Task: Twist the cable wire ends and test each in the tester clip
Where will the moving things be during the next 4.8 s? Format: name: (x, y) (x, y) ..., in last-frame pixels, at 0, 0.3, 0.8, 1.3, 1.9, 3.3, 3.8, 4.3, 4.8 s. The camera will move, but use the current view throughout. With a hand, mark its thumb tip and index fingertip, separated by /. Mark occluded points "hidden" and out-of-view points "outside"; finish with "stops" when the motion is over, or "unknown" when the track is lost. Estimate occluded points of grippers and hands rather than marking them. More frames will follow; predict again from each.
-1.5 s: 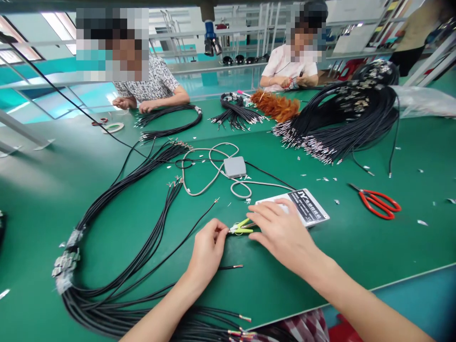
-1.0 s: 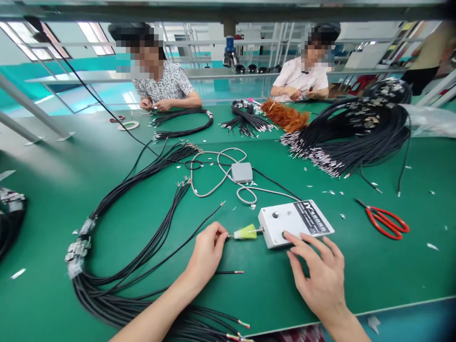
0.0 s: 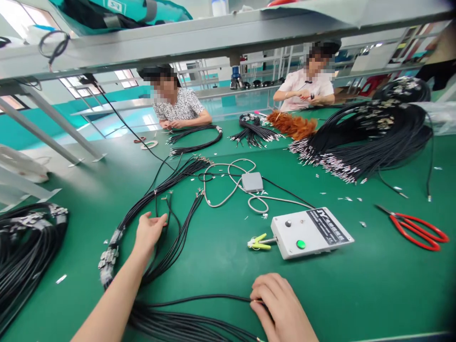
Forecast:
black cable with stripped end: (155, 252) (174, 235) (174, 235) (174, 235) (174, 235) (174, 235) (174, 235) (174, 235) hidden
black cable with stripped end: (196, 298) (185, 293) (186, 299) (184, 299) (187, 298) (192, 268) (192, 270) (182, 290) (167, 234)
left hand: (169, 210)/(161, 206) (249, 289)/(256, 291) (250, 287)/(251, 308) (246, 281)/(255, 276) (247, 274)/(246, 283) (246, 240)/(246, 247) (246, 241)/(246, 247) (237, 242)/(237, 249) (175, 213)/(173, 218)
right hand: (260, 298)/(254, 305) (255, 285)/(253, 291) (255, 284)/(255, 289) (248, 277)/(250, 289) (255, 278)/(254, 290) (265, 242)/(265, 245) (284, 245)/(279, 234) (309, 266)/(306, 260) (287, 295)/(279, 288)

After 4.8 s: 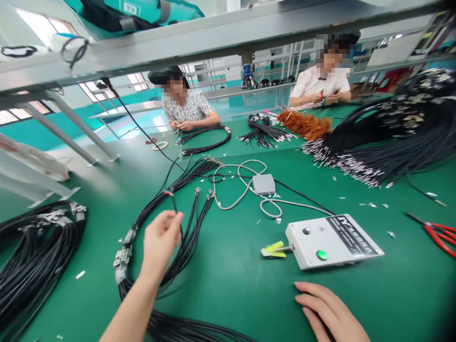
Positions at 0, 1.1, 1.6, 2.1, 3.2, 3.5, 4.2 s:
black cable with stripped end: (181, 237) (205, 255) stops
black cable with stripped end: hidden (195, 320) (196, 321) (197, 321) (199, 305) (197, 295) (199, 283)
left hand: (188, 216)/(185, 221) (259, 307)/(262, 322) (261, 305)/(261, 323) (259, 303)/(259, 318) (266, 282)/(265, 298) (263, 263)/(261, 275) (262, 248)/(261, 257)
right hand: (306, 311)/(297, 301) (271, 302)/(270, 306) (268, 293)/(268, 299) (265, 292)/(263, 301) (278, 291)/(274, 286) (282, 258)/(278, 254) (276, 246)/(277, 252)

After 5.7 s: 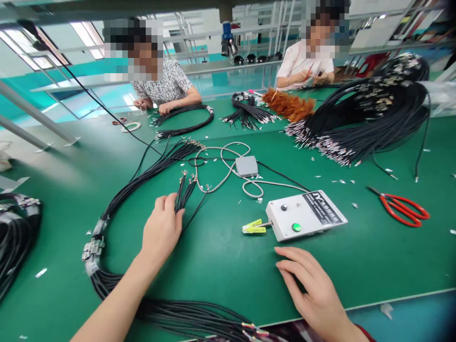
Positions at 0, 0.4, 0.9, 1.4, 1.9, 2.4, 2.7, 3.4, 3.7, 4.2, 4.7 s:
black cable with stripped end: hidden (158, 303) (173, 289) (173, 287) (173, 286) (173, 289) (173, 290) (173, 294) (173, 293) (175, 291) (181, 273)
left hand: (185, 213)/(182, 203) (219, 304)/(226, 314) (248, 278)/(253, 292) (243, 272)/(247, 281) (244, 274)/(245, 284) (243, 271)/(243, 281) (248, 272)/(250, 266) (239, 261)/(238, 268) (242, 263)/(240, 264) (242, 261)/(244, 268) (241, 244)/(244, 255)
right hand: (287, 270)/(278, 268) (285, 271)/(276, 268) (262, 263)/(254, 268) (249, 284)/(249, 278) (256, 270)/(253, 274) (253, 271)/(247, 273) (244, 269)/(242, 273) (250, 265)/(249, 268) (238, 264)/(235, 271) (251, 262)/(249, 271) (256, 242)/(256, 243)

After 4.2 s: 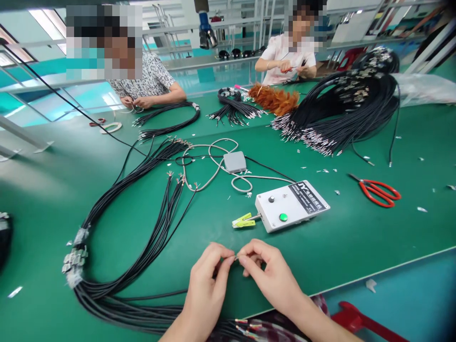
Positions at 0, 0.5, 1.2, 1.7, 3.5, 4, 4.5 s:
black cable with stripped end: (164, 294) (169, 275) (170, 271) (170, 269) hidden hidden hidden
black cable with stripped end: hidden hidden hidden hidden hidden (204, 317) (215, 301)
black cable with stripped end: hidden hidden hidden hidden hidden (215, 318) (214, 295)
left hand: (232, 256)/(234, 263) (230, 240)/(234, 250) (228, 224)/(229, 232) (229, 224)/(231, 232) (216, 299)/(213, 301) (204, 341)/(201, 318) (210, 296)/(208, 304)
right hand: (240, 256)/(240, 265) (245, 236)/(245, 237) (247, 219)/(251, 226) (245, 224)/(247, 222) unknown

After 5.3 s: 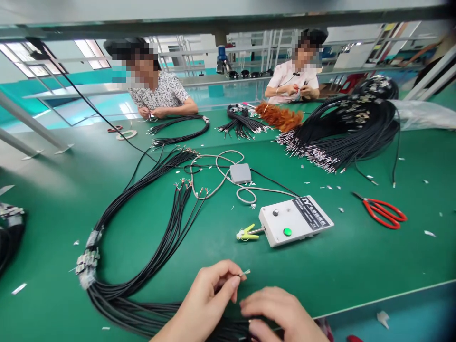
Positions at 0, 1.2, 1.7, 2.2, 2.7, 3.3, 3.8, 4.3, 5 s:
black cable with stripped end: (221, 281) (224, 268) (223, 264) (225, 266) (222, 267) (220, 276) (175, 300) (177, 294) (178, 279)
left hand: (243, 276)/(243, 286) (239, 265)/(232, 273) (237, 260)/(229, 272) (233, 262)/(227, 270) (236, 256)/(232, 263) (231, 254)/(232, 259) (231, 260)/(233, 268) (233, 259)/(237, 273) (232, 234)/(232, 243)
right hand: (247, 327)/(239, 321) (241, 261)/(239, 270) (243, 256)/(235, 261) (232, 258)/(231, 266) (231, 261)/(234, 275) (232, 260)/(234, 272) (239, 259)/(237, 271) (244, 252)/(243, 261) (250, 233)/(250, 237)

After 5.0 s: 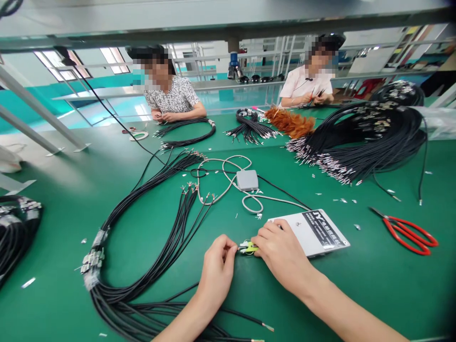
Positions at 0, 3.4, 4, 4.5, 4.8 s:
black cable with stripped end: (178, 294) (180, 261) stops
black cable with stripped end: (239, 314) (177, 305) (179, 310) stops
left hand: (236, 245)/(236, 255) (250, 285)/(256, 299) (249, 288)/(247, 304) (253, 287)/(244, 299) (262, 285)/(257, 283)
right hand: (256, 245)/(255, 249) (269, 295)/(263, 299) (261, 291)/(259, 295) (255, 285)/(251, 292) (252, 283)/(251, 294)

